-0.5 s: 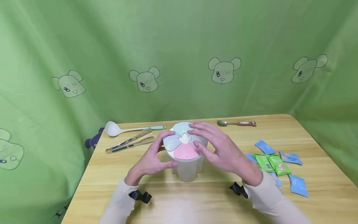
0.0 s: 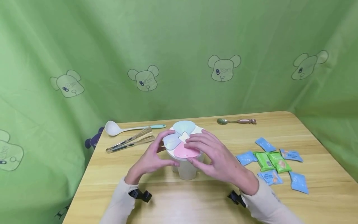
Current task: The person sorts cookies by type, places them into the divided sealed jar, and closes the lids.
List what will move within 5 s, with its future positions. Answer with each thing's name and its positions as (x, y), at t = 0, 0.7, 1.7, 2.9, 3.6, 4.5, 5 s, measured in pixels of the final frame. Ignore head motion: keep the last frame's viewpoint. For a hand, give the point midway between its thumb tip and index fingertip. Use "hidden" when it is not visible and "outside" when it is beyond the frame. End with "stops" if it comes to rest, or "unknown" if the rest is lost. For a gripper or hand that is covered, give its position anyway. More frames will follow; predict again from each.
pink jar lid flap: (186, 151) (187, 151) (187, 140) (189, 133) stops
blue cookie packet: (247, 158) (247, 158) (247, 158) (247, 158) (247, 158) (243, 156) (230, 149)
right hand: (195, 152) (195, 152) (198, 141) (226, 124) (246, 139) (247, 155) (239, 147)

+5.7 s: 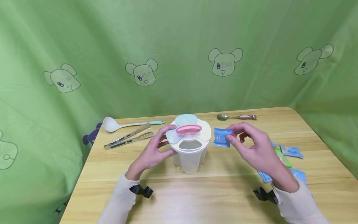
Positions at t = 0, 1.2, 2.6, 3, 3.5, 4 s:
blue cookie packet: (223, 138) (191, 144) hidden hidden hidden hidden
blue cookie packet: (272, 144) (272, 144) (272, 144) (272, 144) (272, 144) (262, 137)
right hand: (235, 135) (207, 143) (259, 119) (261, 125) (266, 131) (269, 135)

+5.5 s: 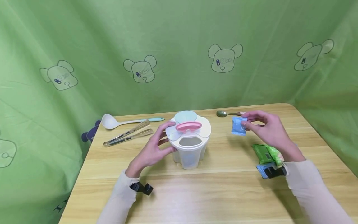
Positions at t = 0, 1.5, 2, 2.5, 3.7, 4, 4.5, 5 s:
blue cookie packet: (239, 126) (197, 135) (196, 136) hidden hidden hidden hidden hidden
right hand: (249, 120) (217, 130) (215, 132) (225, 129) (286, 129) (290, 137) (293, 145) (294, 140)

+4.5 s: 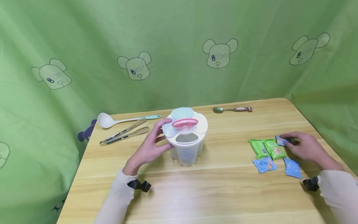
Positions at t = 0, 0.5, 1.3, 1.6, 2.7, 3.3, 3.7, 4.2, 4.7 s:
blue cookie packet: (284, 141) (285, 140) (266, 121) (254, 119) (218, 122) (193, 132) (189, 134) (185, 139) (186, 139)
right hand: (289, 139) (290, 135) (276, 117) (265, 115) (233, 120) (208, 131) (204, 132) (206, 135) (197, 141)

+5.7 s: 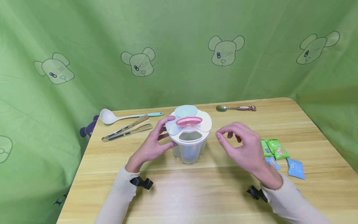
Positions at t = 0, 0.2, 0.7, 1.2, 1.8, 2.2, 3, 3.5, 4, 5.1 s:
blue cookie packet: (272, 163) (272, 163) (272, 163) (264, 164) (250, 161) (234, 149) (202, 124) (190, 126) hidden hidden
right hand: (226, 134) (237, 136) (258, 149) (265, 161) (250, 156) (238, 147) (222, 126) (208, 128) (216, 128) (264, 129)

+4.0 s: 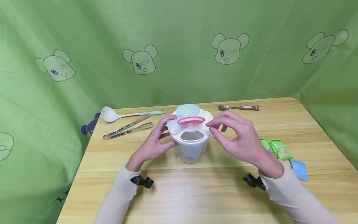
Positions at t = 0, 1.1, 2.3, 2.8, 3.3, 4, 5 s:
blue cookie packet: (299, 170) (299, 170) (300, 170) (301, 171) (294, 159) (265, 132) (222, 125)
right hand: (219, 128) (268, 130) (303, 165) (304, 166) (296, 153) (268, 129) (226, 121)

